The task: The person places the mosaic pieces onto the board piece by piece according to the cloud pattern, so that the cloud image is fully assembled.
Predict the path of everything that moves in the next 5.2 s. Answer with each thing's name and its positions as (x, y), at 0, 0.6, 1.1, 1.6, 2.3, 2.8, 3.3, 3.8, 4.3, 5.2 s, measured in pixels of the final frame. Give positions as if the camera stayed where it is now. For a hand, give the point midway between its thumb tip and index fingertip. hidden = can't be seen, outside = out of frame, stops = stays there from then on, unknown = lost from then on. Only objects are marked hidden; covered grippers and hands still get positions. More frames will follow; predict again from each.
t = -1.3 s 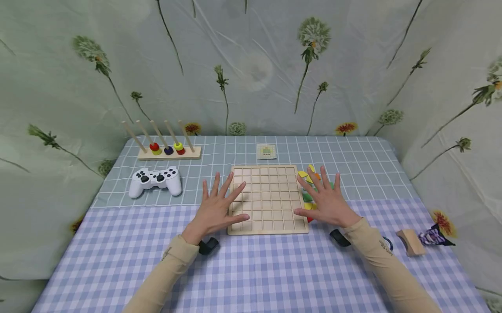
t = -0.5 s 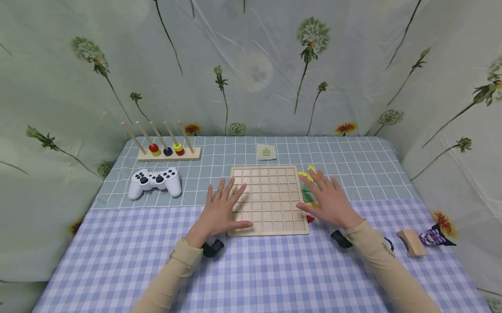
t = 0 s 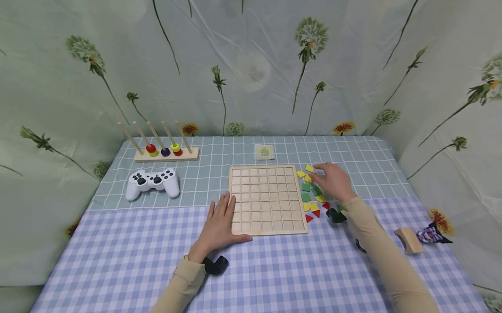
yellow quarter-circle tile: (309, 168) (309, 167) (300, 164) (260, 178) (253, 181) stops
orange square tile: (314, 177) (314, 177) (314, 177) (314, 177) (314, 177) (314, 177) (314, 177) (315, 178) (314, 175) (262, 177)
right hand: (310, 172) (307, 169) (295, 165) (259, 176) (251, 178) (265, 175) (309, 173) (314, 180) (312, 177) (261, 177)

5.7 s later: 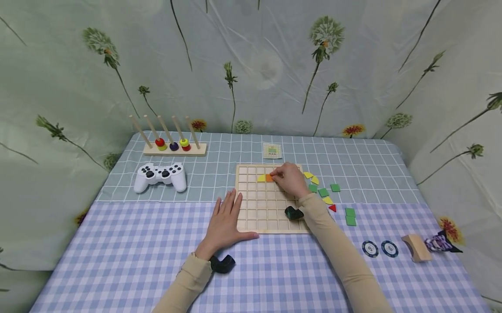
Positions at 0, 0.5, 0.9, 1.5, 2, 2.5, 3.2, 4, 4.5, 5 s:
yellow quarter-circle tile: (308, 175) (308, 175) (307, 175) (309, 174) (301, 170) (280, 177) stops
yellow quarter-circle tile: (315, 180) (315, 180) (315, 180) (315, 180) (315, 180) (315, 180) (315, 180) (315, 178) (314, 177) (302, 173)
right hand: (269, 177) (291, 173) (306, 176) (308, 175) (299, 170) (277, 175) (275, 175) (312, 176) (313, 180) (299, 173)

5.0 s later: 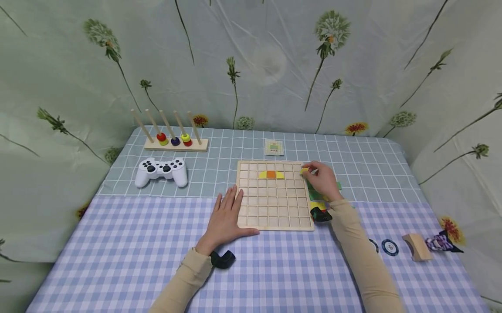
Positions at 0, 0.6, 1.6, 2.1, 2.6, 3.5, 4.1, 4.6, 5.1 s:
yellow quarter-circle tile: (304, 170) (256, 182) stops
green square tile: (314, 185) (314, 185) (314, 185) (314, 185) (314, 185) (278, 181) (262, 183) stops
right hand: (301, 171) (255, 180) (268, 181) (309, 181) (314, 186) (278, 182) (261, 181) (268, 184) (307, 188)

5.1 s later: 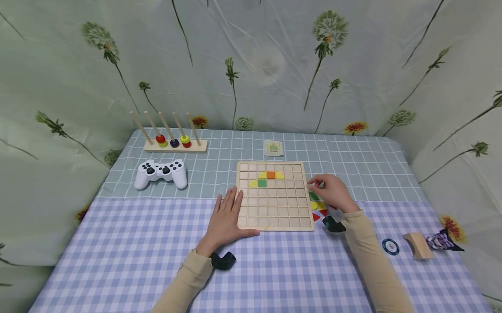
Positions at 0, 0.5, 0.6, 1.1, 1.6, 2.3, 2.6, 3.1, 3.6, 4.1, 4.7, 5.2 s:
green square tile: (314, 197) (314, 196) (315, 196) (311, 186) (278, 183) (271, 183) stops
green square tile: (325, 190) (325, 190) (325, 190) (325, 190) (325, 190) (325, 190) (325, 190) (324, 190) (324, 189) (318, 184) (284, 182) (281, 184)
right hand: (306, 188) (313, 198) (314, 199) (310, 190) (279, 183) (270, 182) (273, 183) (307, 182) (326, 191) (317, 186) (284, 181) (281, 181)

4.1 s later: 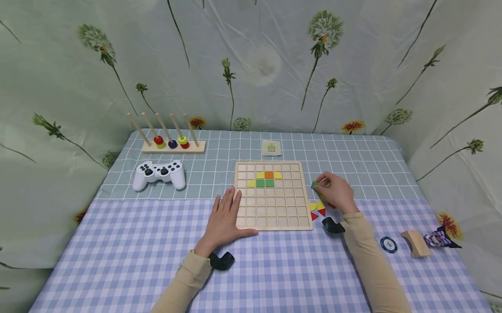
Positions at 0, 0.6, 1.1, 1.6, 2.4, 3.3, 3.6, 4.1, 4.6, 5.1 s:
green square tile: (315, 183) (281, 181) stops
yellow quarter-circle tile: (327, 197) (327, 197) (327, 197) (327, 197) (326, 196) (321, 190) (311, 185) (292, 180) (288, 181) (287, 182)
right hand: (315, 185) (282, 181) (279, 181) (284, 182) (328, 197) (318, 191) (310, 186) (291, 183) (286, 183) (286, 182)

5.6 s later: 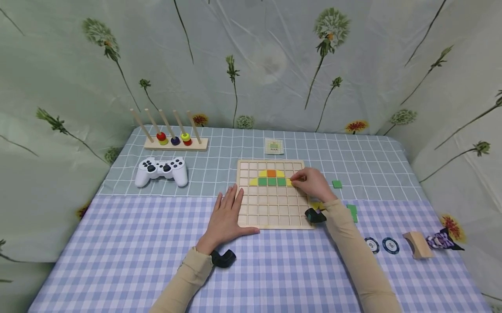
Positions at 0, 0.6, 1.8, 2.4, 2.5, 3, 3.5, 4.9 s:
yellow quarter-circle tile: hidden (322, 205) (325, 201) (281, 187) (271, 187) (253, 189) stops
right hand: (290, 183) (319, 204) (322, 203) (279, 190) (271, 190) (251, 189) (257, 190) (336, 184)

